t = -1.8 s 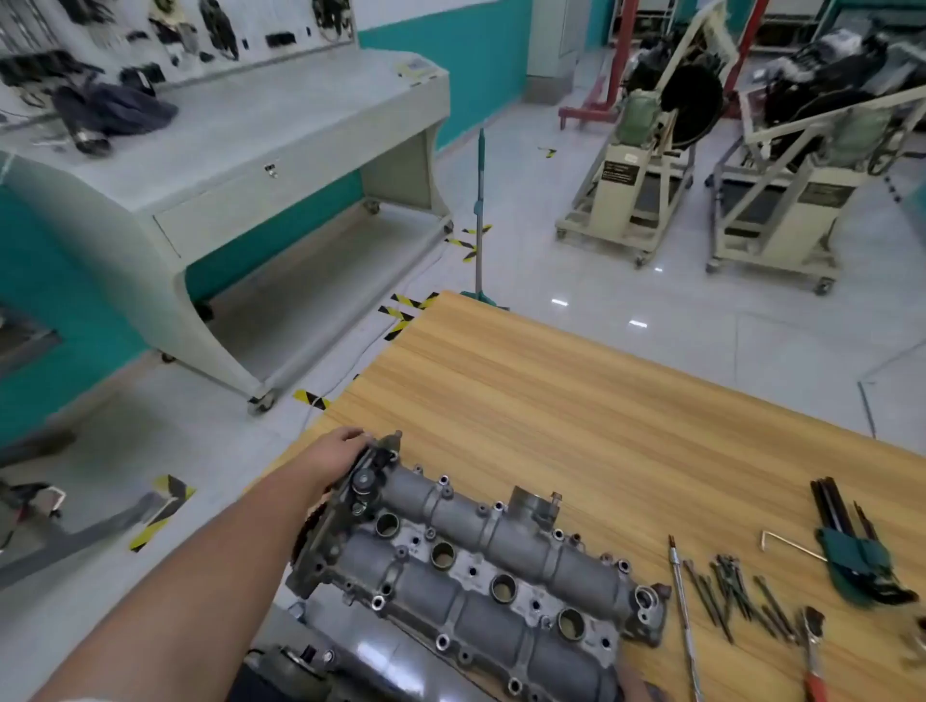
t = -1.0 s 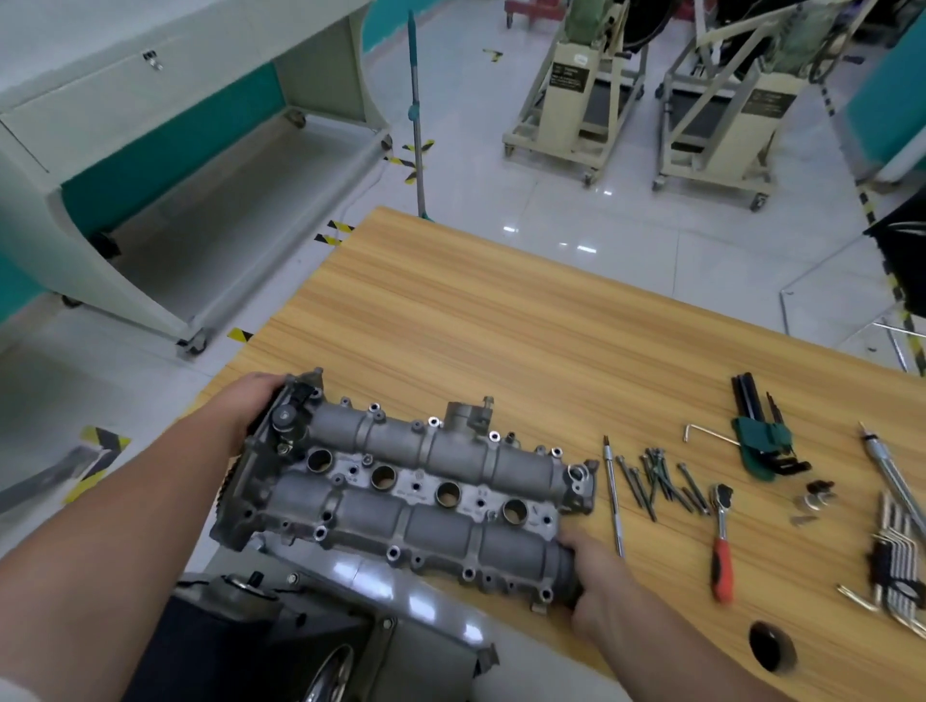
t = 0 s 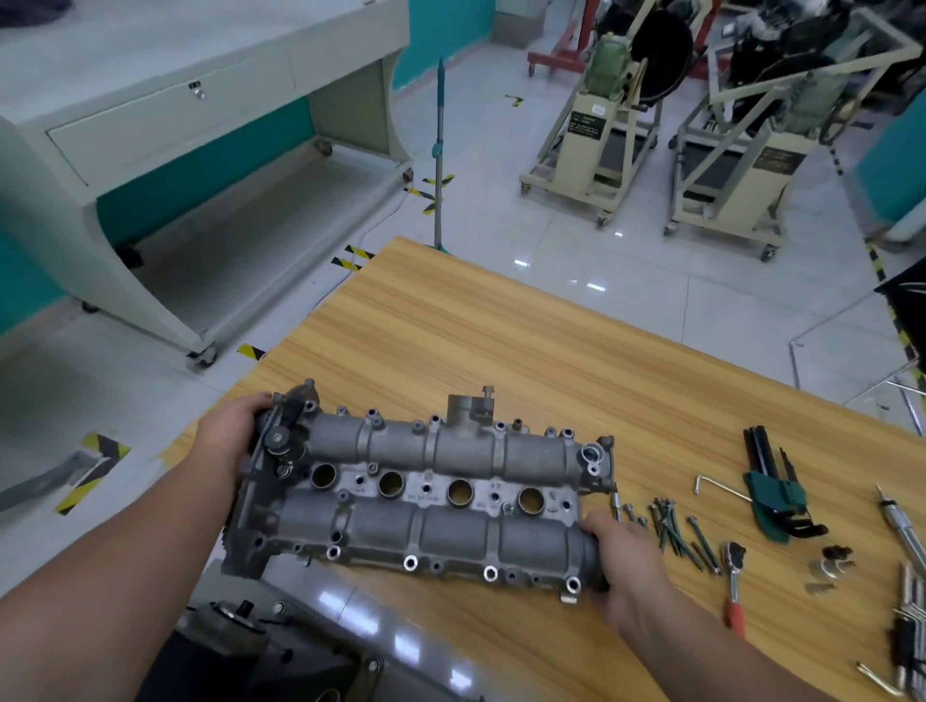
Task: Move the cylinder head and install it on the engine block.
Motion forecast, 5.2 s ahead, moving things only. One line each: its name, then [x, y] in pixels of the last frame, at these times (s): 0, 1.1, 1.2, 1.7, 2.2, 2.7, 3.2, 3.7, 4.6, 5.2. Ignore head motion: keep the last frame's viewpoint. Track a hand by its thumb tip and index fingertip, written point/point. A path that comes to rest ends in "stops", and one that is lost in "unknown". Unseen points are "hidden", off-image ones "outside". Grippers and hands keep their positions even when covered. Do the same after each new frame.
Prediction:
grey aluminium cylinder head: [425, 489] outside hidden hidden hidden hidden hidden hidden hidden hidden
right hand: [576, 519]/[586, 521] [119, 563]/[149, 544] outside unknown

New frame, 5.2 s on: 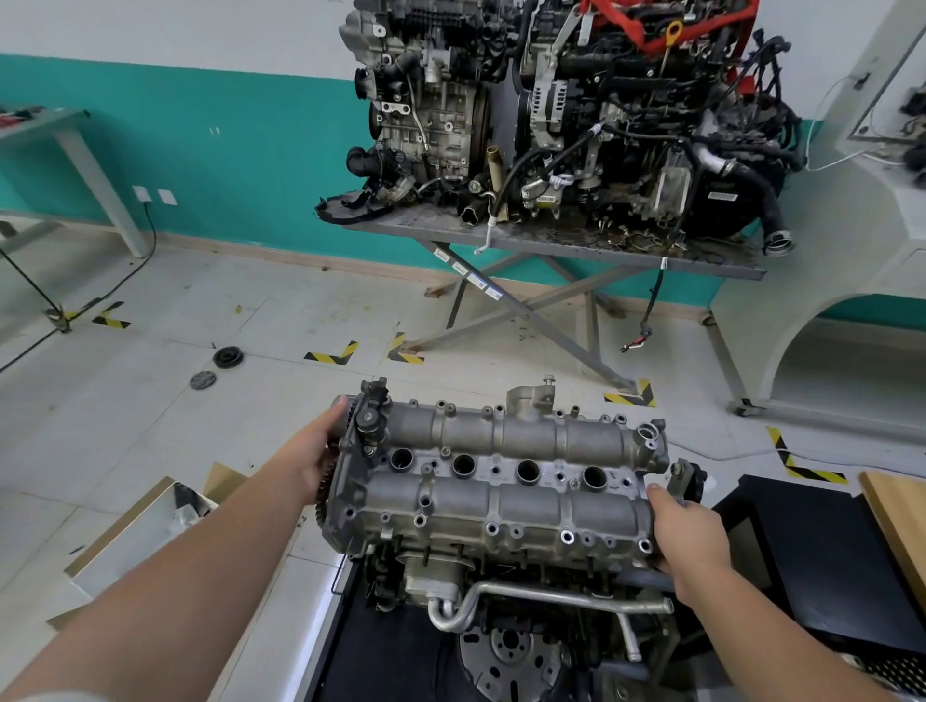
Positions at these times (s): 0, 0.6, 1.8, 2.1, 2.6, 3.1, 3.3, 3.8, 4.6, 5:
left hand: [356, 400]/[367, 431] [363, 381]/[373, 397] [362, 394]/[377, 413] [361, 395]/[377, 413] [354, 403]/[369, 421] [350, 392]/[357, 406] [348, 391]/[357, 405] [350, 391]/[358, 405] [349, 392]/[358, 410] [445, 457]/[431, 420]

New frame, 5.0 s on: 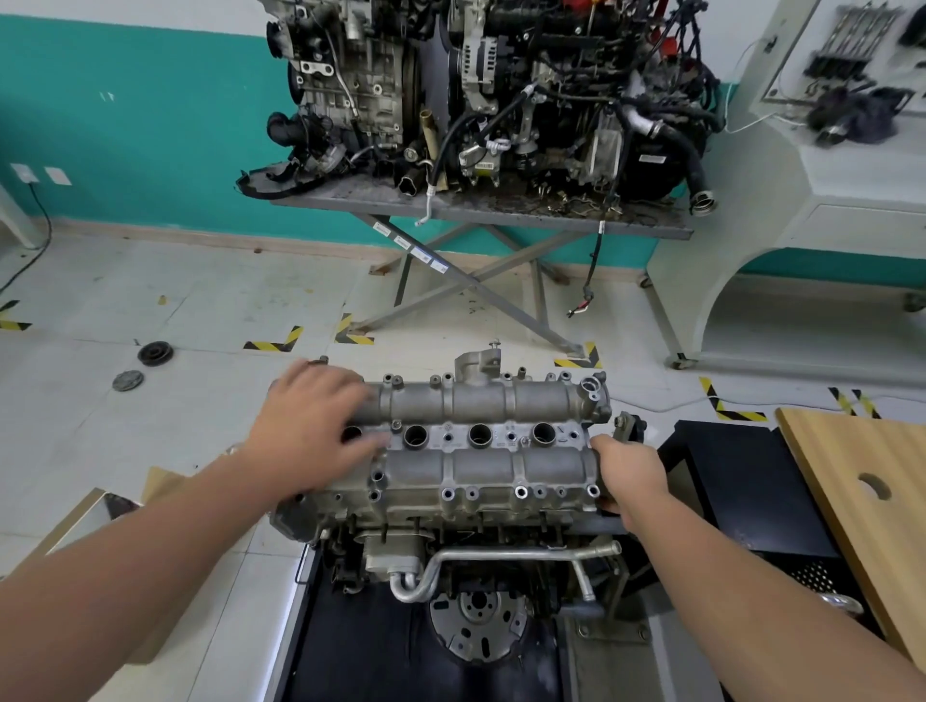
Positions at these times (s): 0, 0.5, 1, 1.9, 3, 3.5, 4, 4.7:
grey aluminium cylinder head: [444, 439] [444, 442] [445, 440] [448, 443] [448, 442] [447, 444] [447, 443] [520, 440]
left hand: [390, 431]/[374, 395] [457, 509]/[464, 434] [456, 511]/[460, 442] [461, 505]/[465, 432] [453, 508]/[460, 439] [444, 507]/[444, 444] [450, 514]/[444, 451] [807, 568]/[808, 514]
right hand: [593, 440]/[595, 461] [587, 439]/[594, 460] [591, 443]/[594, 461] [584, 435]/[588, 450] [592, 435]/[593, 457] [592, 437]/[592, 457] [595, 433]/[598, 459] [857, 506]/[845, 521]

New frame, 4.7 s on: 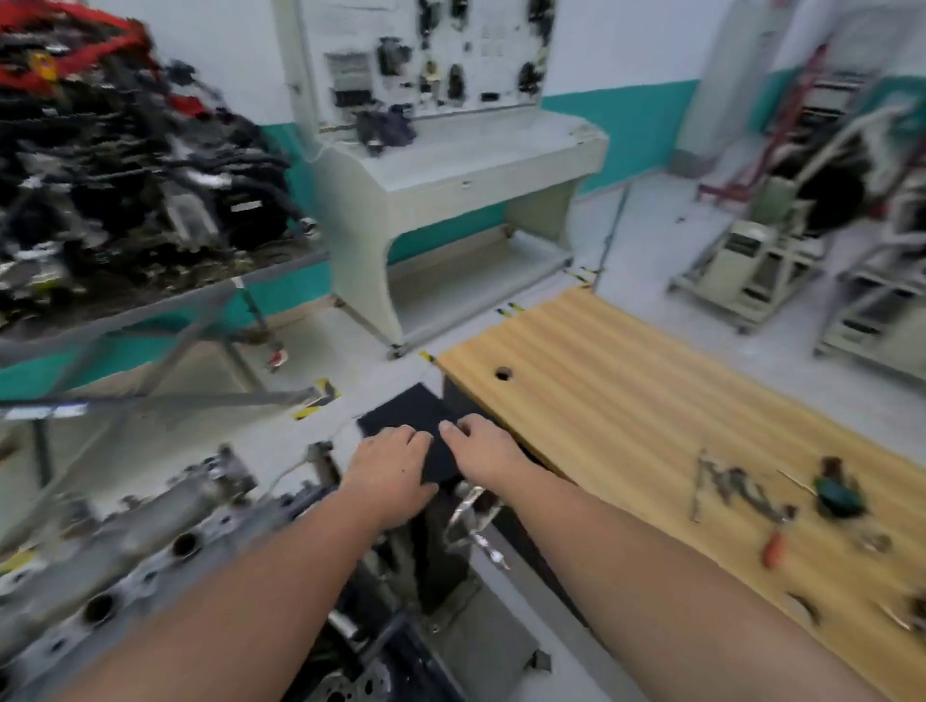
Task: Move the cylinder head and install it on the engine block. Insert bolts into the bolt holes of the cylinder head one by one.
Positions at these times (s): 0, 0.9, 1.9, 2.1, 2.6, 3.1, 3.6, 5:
bunch of long dark bolts: [741, 488] [741, 488] [726, 470] [727, 468] [729, 467] [721, 466] [740, 432] outside
left hand: [433, 484]/[422, 444] [624, 505]/[647, 499] [609, 495]/[649, 492] [610, 495]/[649, 491] [615, 496]/[650, 490] [624, 497]/[652, 490] [653, 488]/[642, 488] outside/[52, 527]
right hand: [433, 421]/[449, 429] [745, 507]/[744, 497] [728, 489]/[729, 476] [733, 492]/[734, 478] [736, 494]/[731, 480] [732, 491]/[731, 469] [734, 442]/[730, 444] outside

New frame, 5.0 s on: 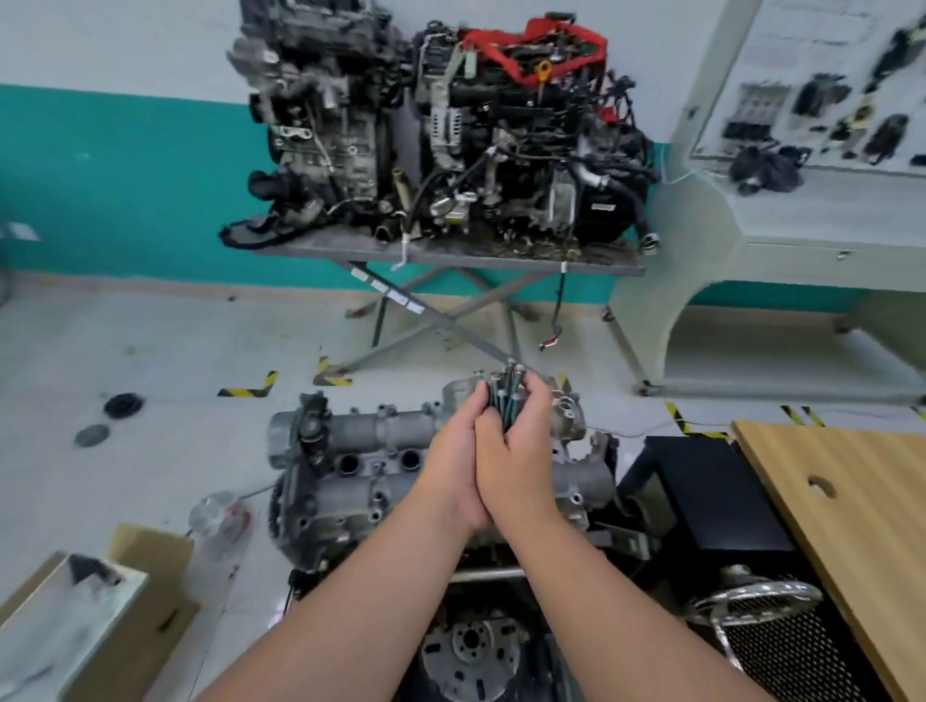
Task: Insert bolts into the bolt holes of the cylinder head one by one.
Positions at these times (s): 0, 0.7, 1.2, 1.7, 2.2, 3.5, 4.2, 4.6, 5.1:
bunch of long dark bolts: [505, 397] [427, 406] [415, 414] [442, 430] [503, 440] [469, 450] [473, 456] [477, 462] [476, 469]
single long dark bolt: hidden hidden hidden [488, 397] [595, 449] [579, 496] [578, 496] [524, 457] [569, 498]
left hand: [495, 387]/[531, 393] [419, 411]/[445, 408] [426, 406]/[451, 402] [449, 416]/[458, 428] [501, 438]/[512, 448] [469, 445]/[481, 455] [467, 445]/[484, 461] [466, 447]/[489, 472] [461, 456]/[486, 478]
right hand: [495, 409]/[515, 366] [405, 410]/[414, 363] [428, 394]/[426, 372] [512, 369]/[510, 344] [595, 420]/[600, 410] [577, 487]/[571, 484] [574, 492]/[582, 497] [529, 435]/[528, 447] [587, 492]/[588, 506]

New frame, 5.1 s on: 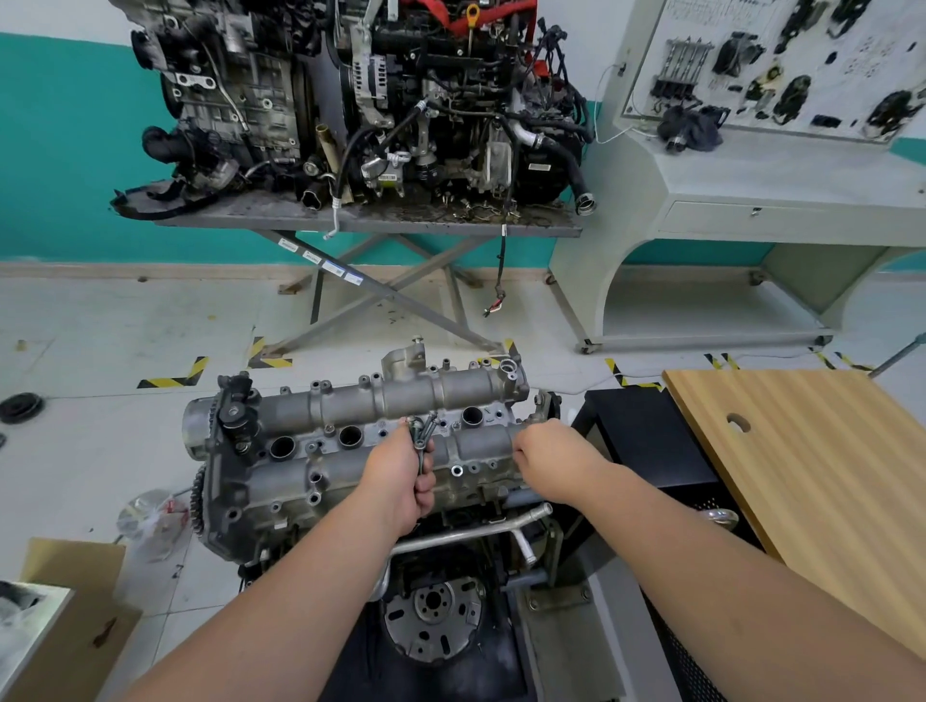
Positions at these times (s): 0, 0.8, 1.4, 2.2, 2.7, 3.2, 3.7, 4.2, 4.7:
bunch of long dark bolts: [421, 439] [422, 431] [376, 435] [345, 446] [340, 444] [266, 467] [221, 479] [238, 482] [267, 464]
left hand: [404, 427]/[432, 447] [396, 416]/[431, 441] [356, 415]/[388, 439] [318, 416]/[351, 447] [312, 420]/[348, 454] [242, 437]/[279, 475] [190, 451]/[237, 480] [207, 460]/[250, 467] [235, 438]/[274, 469]
right hand: [531, 450]/[533, 463] [516, 448]/[520, 462] [459, 445]/[478, 408] [446, 497]/[447, 432] [444, 495]/[444, 433] [443, 498]/[445, 435] [324, 529]/[321, 421] [313, 530]/[305, 442] [317, 459]/[310, 408]

